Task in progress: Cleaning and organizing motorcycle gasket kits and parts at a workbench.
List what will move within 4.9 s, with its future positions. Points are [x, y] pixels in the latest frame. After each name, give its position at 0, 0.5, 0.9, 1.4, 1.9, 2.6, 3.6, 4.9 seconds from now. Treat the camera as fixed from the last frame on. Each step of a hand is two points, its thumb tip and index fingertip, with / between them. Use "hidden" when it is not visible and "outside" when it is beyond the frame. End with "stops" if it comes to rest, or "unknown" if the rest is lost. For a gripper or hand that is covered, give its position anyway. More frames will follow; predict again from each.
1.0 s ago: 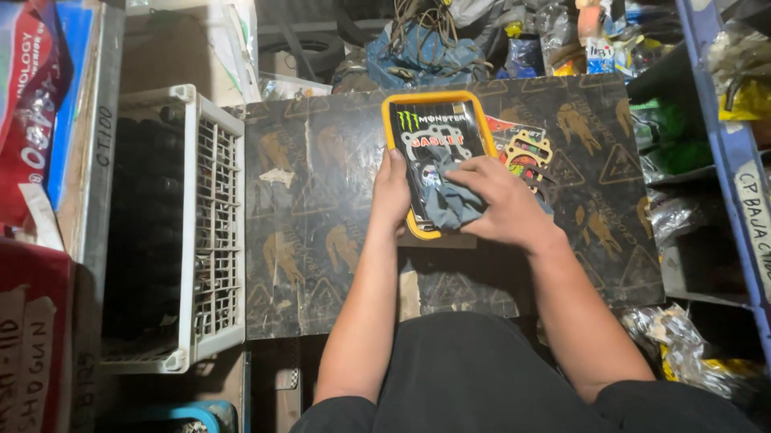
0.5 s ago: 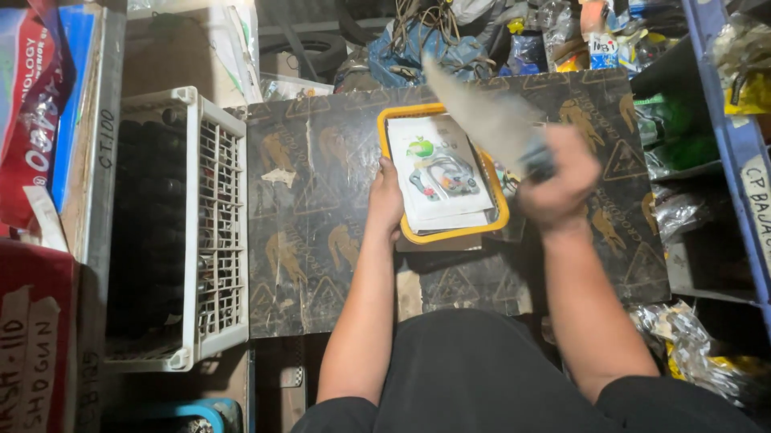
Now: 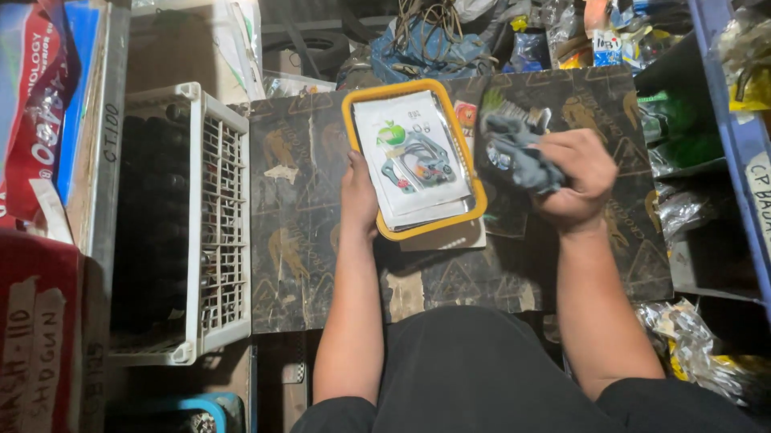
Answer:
yellow plastic tray: [413, 160] [412, 176] [414, 177] [415, 173] [407, 175] [356, 172] [349, 176] [345, 172]
grey-blue cleaning cloth: [520, 153] [409, 195] [404, 205] [401, 197] [558, 116] [542, 136] [507, 144] [538, 163]
black Monster gasket pack: [512, 144] [548, 119] stops
white apple-logo packet with grey gasket: [411, 154] [411, 154] [411, 154] [398, 163] [494, 97] [511, 150] [483, 141] [417, 171]
left hand: [352, 154]/[371, 152] [362, 159]/[365, 150] [363, 167]/[367, 156] [364, 163]/[372, 157] [348, 167]/[363, 161] [309, 167]/[325, 163] [299, 185]/[298, 179] [489, 185]/[471, 159]
right hand: [518, 175]/[524, 151] [398, 239]/[402, 179] [410, 237]/[393, 189] [409, 227]/[402, 195] [538, 124]/[554, 116] [546, 153]/[554, 132] [507, 159]/[514, 137] [529, 177]/[556, 151]

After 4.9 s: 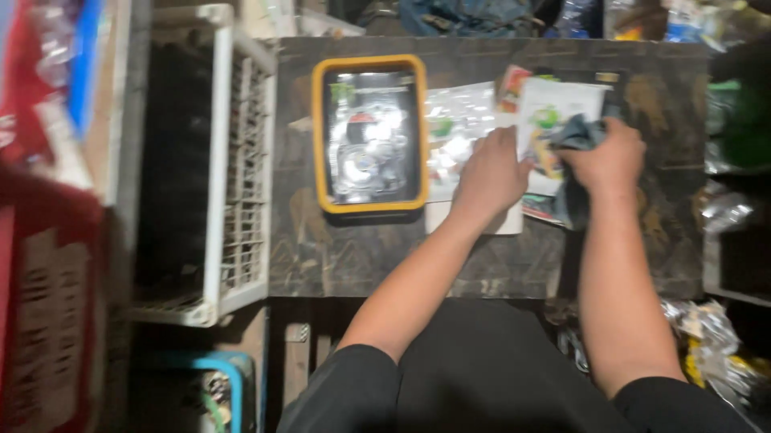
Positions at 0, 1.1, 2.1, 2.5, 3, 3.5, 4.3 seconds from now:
grey-blue cleaning cloth: [576, 142] [584, 149] [543, 165] [557, 133] [629, 135] [599, 121] [591, 124]
white apple-logo packet with grey gasket: [458, 138] [473, 138] stops
white apple-logo packet with yellow gasket: [554, 132] [559, 140] [544, 129] [538, 150] [575, 155] [547, 159] [544, 166]
left hand: [526, 161]/[509, 130] [553, 147]/[550, 126] [526, 157]/[516, 117] [530, 147]/[537, 130] [554, 143]/[525, 103] [505, 141]/[542, 136] [501, 134]/[540, 131]
right hand: [564, 157]/[598, 131] [573, 167]/[585, 130] [563, 178]/[553, 139] [574, 159]/[576, 123] [606, 152]/[593, 157] [551, 160]/[583, 123] [581, 157]/[579, 119]

